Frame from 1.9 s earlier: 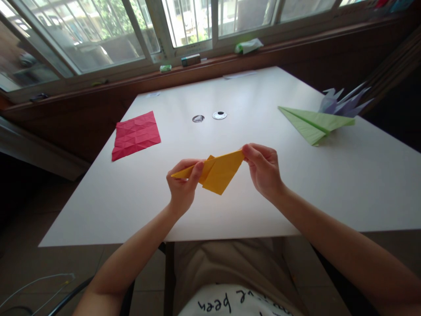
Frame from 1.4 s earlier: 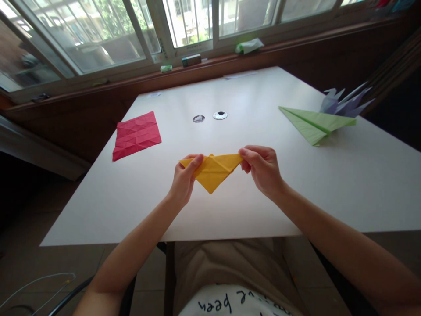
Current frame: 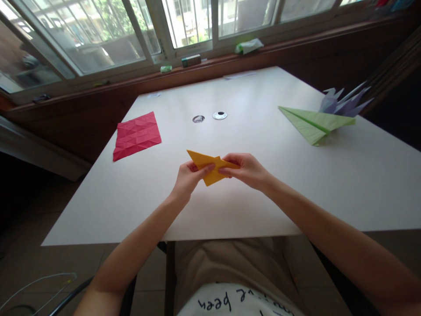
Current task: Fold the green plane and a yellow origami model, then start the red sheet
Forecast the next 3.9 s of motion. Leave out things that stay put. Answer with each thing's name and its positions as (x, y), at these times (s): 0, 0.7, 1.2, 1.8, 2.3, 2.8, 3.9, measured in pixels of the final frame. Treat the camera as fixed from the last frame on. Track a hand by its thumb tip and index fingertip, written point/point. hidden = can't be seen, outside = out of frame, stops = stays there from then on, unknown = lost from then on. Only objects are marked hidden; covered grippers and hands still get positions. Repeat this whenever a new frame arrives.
yellow origami paper model: (212, 168) (210, 163) (207, 162) (207, 151) (214, 154) (216, 155) (217, 157)
left hand: (215, 166)/(213, 161) (213, 162)/(212, 157) (199, 153)/(203, 153) (215, 162)/(215, 152) (210, 161)/(214, 172) (216, 166)/(218, 162) (216, 171)/(213, 157)
right hand: (219, 171)/(219, 169) (219, 168)/(215, 168) (218, 167)/(216, 153) (214, 170)/(215, 162) (217, 171)/(221, 164) (216, 167)/(225, 168) (221, 165)/(230, 169)

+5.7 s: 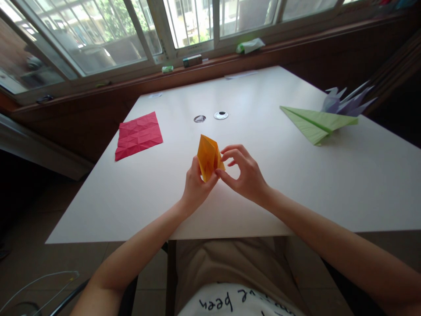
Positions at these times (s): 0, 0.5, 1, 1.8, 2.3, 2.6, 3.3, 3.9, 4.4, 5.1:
yellow origami paper model: (210, 158) (210, 159) (212, 160) (212, 153) (212, 153) (213, 154) (214, 155) (226, 153) (210, 160) (211, 165)
left hand: (217, 170)/(210, 163) (219, 172)/(214, 158) (220, 172)/(214, 160) (216, 168)/(213, 155) (217, 168)/(212, 156) (219, 170)/(214, 156) (219, 169)/(215, 165) (221, 171)/(208, 146) (208, 162)/(207, 152) (212, 164)/(209, 152)
right hand: (219, 171)/(222, 165) (223, 166)/(223, 165) (223, 166)/(224, 167) (224, 164)/(222, 163) (221, 164)/(218, 161) (222, 164)/(220, 161) (223, 162)/(223, 161) (227, 156)/(226, 153) (214, 172)/(211, 168) (217, 169)/(208, 161)

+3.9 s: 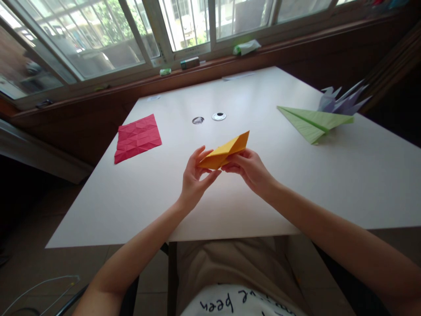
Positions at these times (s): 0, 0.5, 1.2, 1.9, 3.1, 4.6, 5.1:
yellow origami paper model: (224, 154) (208, 161) (210, 167) (212, 163) (214, 162) (214, 158) (211, 158)
left hand: (219, 172)/(206, 147) (206, 163)/(205, 154) (210, 166)/(208, 153) (208, 164)/(205, 147) (211, 169)/(208, 147) (211, 172)/(209, 149) (208, 170)/(207, 149)
right hand: (225, 157)/(223, 154) (212, 173)/(210, 169) (216, 170)/(206, 162) (213, 171)/(208, 156) (215, 174)/(215, 159) (215, 173)/(218, 173) (216, 175)/(213, 173)

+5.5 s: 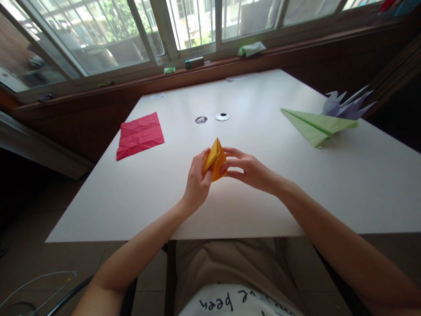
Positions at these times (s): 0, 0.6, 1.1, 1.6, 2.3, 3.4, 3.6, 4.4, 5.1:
left hand: (209, 169)/(210, 150) (215, 173)/(213, 153) (222, 175)/(224, 153) (221, 173)/(225, 151) (222, 169)/(225, 151) (214, 162)/(214, 156) (214, 163)/(215, 158) (216, 165)/(215, 158) (207, 158)/(210, 153)
right hand: (224, 174)/(220, 178) (220, 171)/(218, 171) (221, 164)/(231, 161) (223, 164)/(230, 152) (227, 158)/(228, 142) (230, 157)/(229, 154) (229, 157)/(230, 155) (227, 159)/(225, 157) (232, 153)/(232, 152)

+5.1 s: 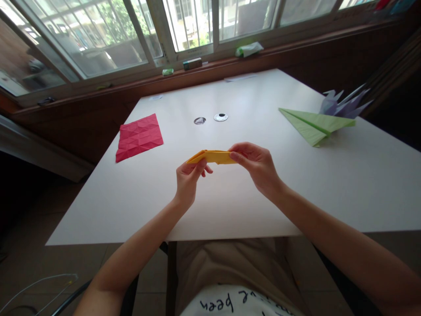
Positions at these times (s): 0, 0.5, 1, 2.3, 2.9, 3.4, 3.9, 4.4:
yellow origami paper model: (215, 157) (214, 159) (214, 162) (212, 161) (216, 167) (214, 172) (219, 167) (216, 172)
left hand: (205, 159)/(208, 154) (202, 159)/(206, 157) (206, 161)/(208, 157) (209, 161)/(209, 171) (213, 161)/(214, 173) (219, 168)/(221, 177) (218, 173)/(219, 163) (217, 173)/(219, 168)
right hand: (229, 154)/(230, 153) (227, 156)/(225, 152) (228, 157)/(224, 156) (221, 169)/(223, 171) (221, 173)/(225, 180) (225, 170)/(218, 167) (226, 169)/(221, 163) (227, 170)/(222, 171)

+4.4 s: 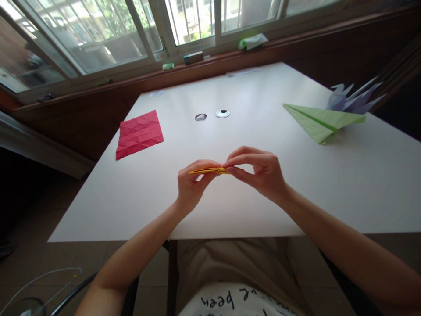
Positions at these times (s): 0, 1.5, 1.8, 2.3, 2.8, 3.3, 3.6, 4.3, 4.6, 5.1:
yellow origami paper model: (217, 170) (220, 175) (219, 175) (218, 170) (217, 170) (216, 161) (215, 164) (222, 161) (224, 166) (223, 169)
left hand: (218, 172)/(220, 166) (223, 177)/(226, 171) (223, 177)/(226, 171) (219, 174)/(222, 168) (219, 174)/(221, 168) (214, 164)/(212, 160) (218, 168)/(216, 163) (212, 166)/(205, 149) (214, 171)/(214, 165) (213, 177)/(215, 174)
right hand: (228, 169)/(223, 169) (231, 170)/(228, 175) (231, 170)/(226, 174) (227, 172)/(226, 171) (227, 170)/(224, 171) (233, 161)/(229, 162) (230, 162)/(229, 165) (233, 164)/(235, 162) (231, 176)/(235, 165) (232, 179)/(237, 172)

